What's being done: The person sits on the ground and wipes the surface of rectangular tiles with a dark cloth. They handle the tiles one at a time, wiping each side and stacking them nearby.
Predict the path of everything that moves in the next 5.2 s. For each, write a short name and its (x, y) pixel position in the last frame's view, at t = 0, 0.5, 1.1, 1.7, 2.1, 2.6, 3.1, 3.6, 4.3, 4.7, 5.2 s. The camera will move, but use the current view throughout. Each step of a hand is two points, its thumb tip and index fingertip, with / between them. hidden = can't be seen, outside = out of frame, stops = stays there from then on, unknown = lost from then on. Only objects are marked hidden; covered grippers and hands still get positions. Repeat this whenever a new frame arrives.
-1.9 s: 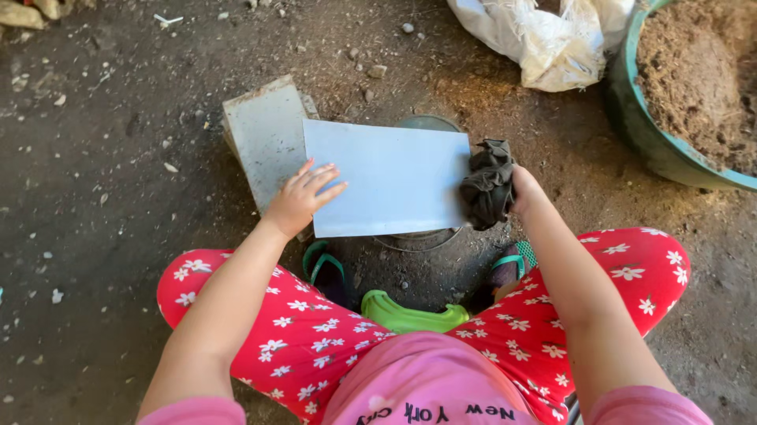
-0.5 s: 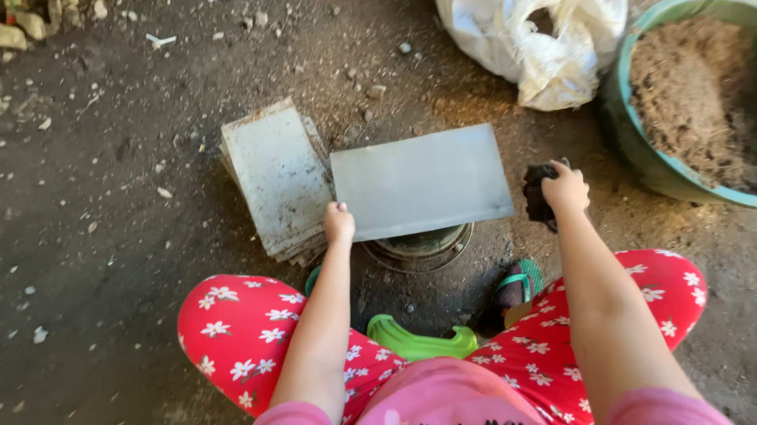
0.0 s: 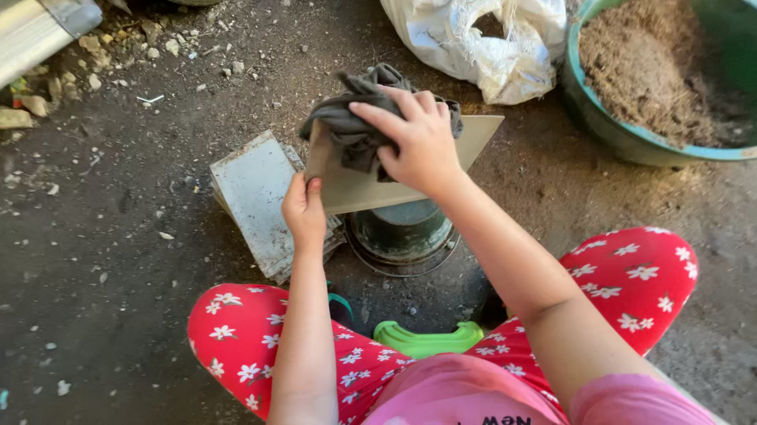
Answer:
dark crumpled cloth: (367, 118) (492, 179) (417, 115) (398, 185) stops
thin gray rectangular tile: (396, 163) (377, 189) (331, 169) (345, 82) (675, 211) outside outside hidden hidden hidden hidden
thin gray rectangular tile: (266, 203) (266, 203) (266, 203) (266, 203) (266, 203) (266, 203) (266, 203) (266, 203) (266, 203) (254, 157) (269, 153)
left hand: (319, 179)/(317, 176) (300, 188)/(297, 187) (245, 189)/(244, 187) (254, 167)/(258, 160) (425, 152)/(434, 141) (375, 131)/(382, 128) (358, 139)/(359, 131) (318, 190)/(329, 199) (260, 259)/(254, 264) (275, 258)/(259, 269) (319, 249)/(301, 252)
right hand: (393, 146)/(362, 111) (506, 160)/(500, 138) (449, 127)/(427, 95) (445, 157)/(429, 125) (720, 276)/(734, 269) outside outside (515, 201)/(516, 176) (407, 202)/(409, 172) stops

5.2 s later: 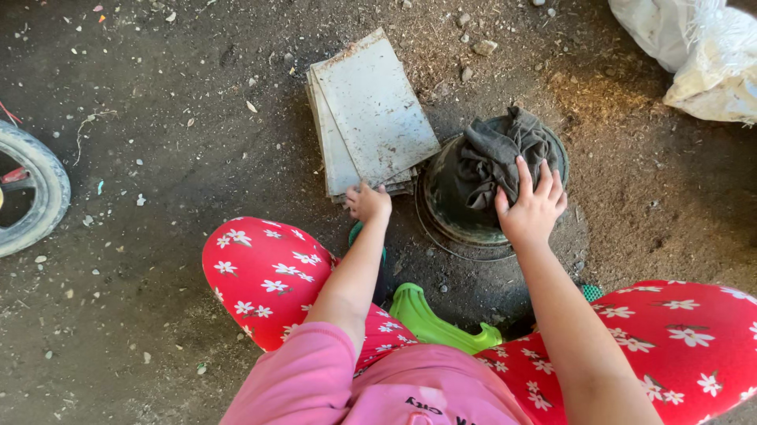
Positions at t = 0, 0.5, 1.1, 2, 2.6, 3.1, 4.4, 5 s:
dark crumpled cloth: (503, 159) (503, 159) (502, 153) (640, 147) (457, 191) (692, 129) (554, 175) (686, 145)
thin gray rectangular tile: (374, 110) (375, 108) (352, 71) (397, 50) (526, 178) (510, 187) (484, 168) (490, 162)
left hand: (385, 188)/(366, 183) (420, 143)/(427, 149) (365, 124)/(353, 119) (340, 100)/(342, 96) (420, 204)/(419, 188) (420, 203)/(424, 199) (403, 180)/(408, 178) (578, 157)/(577, 175)
right hand: (499, 190)/(520, 159) (498, 195)/(520, 161) (474, 187)/(505, 142) (661, 151)/(689, 105) (428, 214)/(423, 182) (664, 121)/(687, 84) (543, 212)/(546, 181) (691, 172)/(722, 123)

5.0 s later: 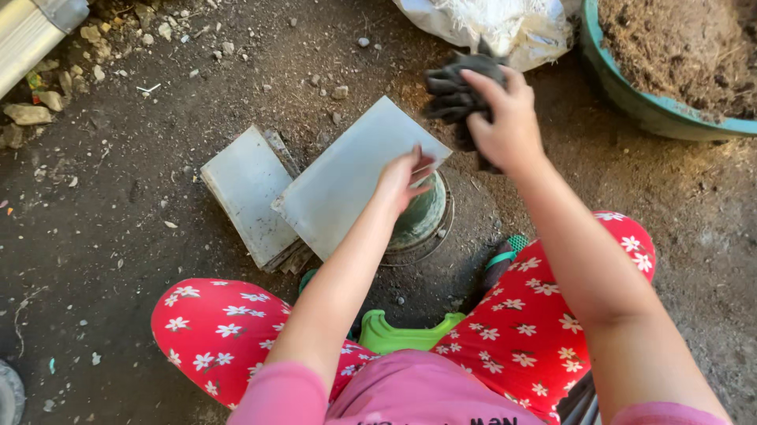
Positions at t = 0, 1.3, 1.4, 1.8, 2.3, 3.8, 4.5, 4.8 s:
dark crumpled cloth: (467, 100) (543, 91) (541, 91) (464, 113) (366, 175) (340, 194) (505, 103) (336, 51)
thin gray rectangular tile: (355, 177) (333, 180) (336, 166) (386, 186) (396, 208) (383, 193) (371, 180) (360, 149)
left hand: (419, 142)/(432, 155) (335, 87)/(325, 94) (313, 75)/(306, 86) (286, 169)/(293, 173) (300, 213)/(305, 221) (288, 218)/(290, 221) (285, 193)/(292, 195) (287, 158)/(290, 157)
right hand: (479, 117)/(469, 76) (546, 94)/(544, 61) (544, 93)/(541, 61) (464, 126)/(450, 95) (356, 195)/(343, 175) (332, 231)/(311, 208) (509, 80)/(504, 59) (377, 86)/(339, 56)

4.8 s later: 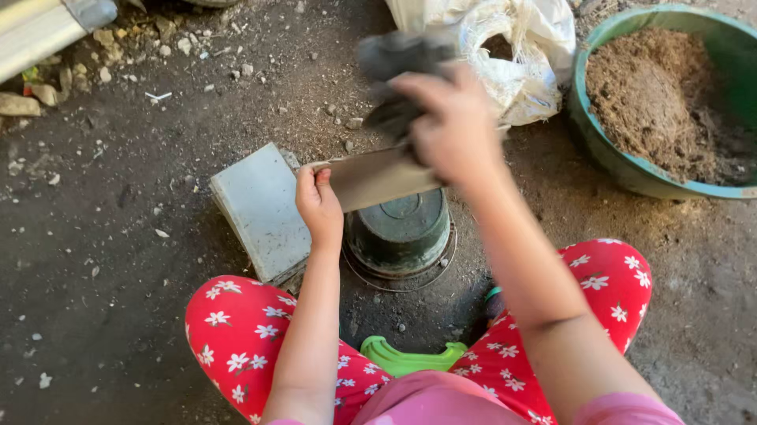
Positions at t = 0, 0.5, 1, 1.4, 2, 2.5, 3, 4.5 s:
dark crumpled cloth: (405, 85) (518, 124) (466, 203) (619, 61) (528, 59) (448, 183) (519, 153) (477, 172)
thin gray rectangular tile: (390, 175) (392, 176) (382, 186) (432, 108) (418, 132) (406, 134) (407, 121) (382, 200)
left hand: (320, 175)/(323, 175) (303, 195)/(309, 196) (291, 204)/(297, 207) (342, 189)/(347, 202) (432, 79)/(424, 55) (420, 78)/(414, 74) (353, 90)/(344, 86) (319, 237)/(310, 221)
right hand: (435, 119)/(408, 90) (510, 129)/(505, 112) (462, 177)/(459, 163) (546, 63)/(546, 50) (512, 68)/(505, 46) (443, 165)/(446, 150) (492, 159)/(493, 146) (488, 169)/(487, 147)

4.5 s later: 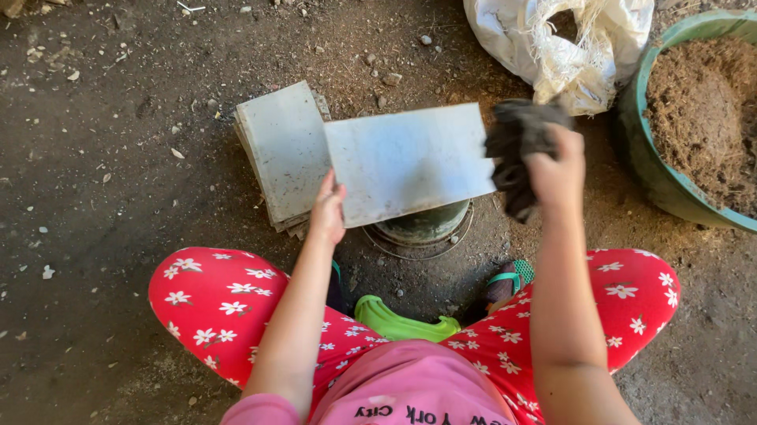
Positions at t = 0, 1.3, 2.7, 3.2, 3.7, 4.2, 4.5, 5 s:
dark crumpled cloth: (520, 153) (388, 168) (559, 111) (563, 107) (387, 178) (558, 142) (386, 175) (566, 167)
thin gray rectangular tile: (409, 164) (430, 181) (423, 182) (413, 179) (427, 190) (430, 201) (427, 186) (418, 181)
left hand: (338, 189)/(332, 171) (348, 198)/(350, 192) (435, 141)/(434, 114) (399, 126)/(368, 109) (351, 201)/(340, 204) (358, 209)/(348, 216) (351, 199)/(345, 205) (349, 191)/(343, 200)
right hand: (532, 153)/(538, 129) (375, 194)/(359, 175) (573, 107)/(573, 70) (565, 111)/(567, 75) (375, 200)/(363, 177) (515, 123)/(518, 117) (381, 208)/(368, 182) (553, 157)/(552, 134)

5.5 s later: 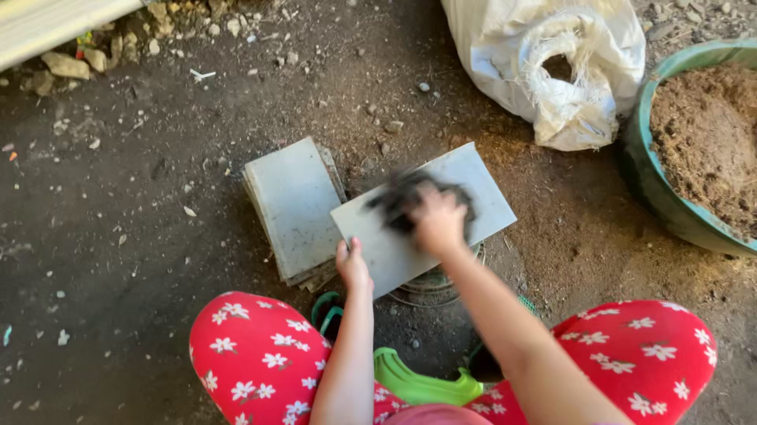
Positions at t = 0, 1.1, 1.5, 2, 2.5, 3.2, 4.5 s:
dark crumpled cloth: (420, 207) (519, 177) (447, 248) (447, 248) (447, 248) (447, 248) (443, 219)
thin gray rectangular tile: (423, 221) (375, 141) (440, 133) outside outside outside hidden
left hand: (354, 235)/(355, 232) (296, 219)/(303, 226) (351, 220)/(350, 215) (436, 203)/(433, 188) (416, 193)/(416, 180) (382, 209)/(383, 210) (262, 253)/(265, 252)
right hand: (422, 233)/(414, 211) (521, 176)/(531, 149) (457, 212)/(467, 190) outside outside outside (415, 236)/(417, 214)

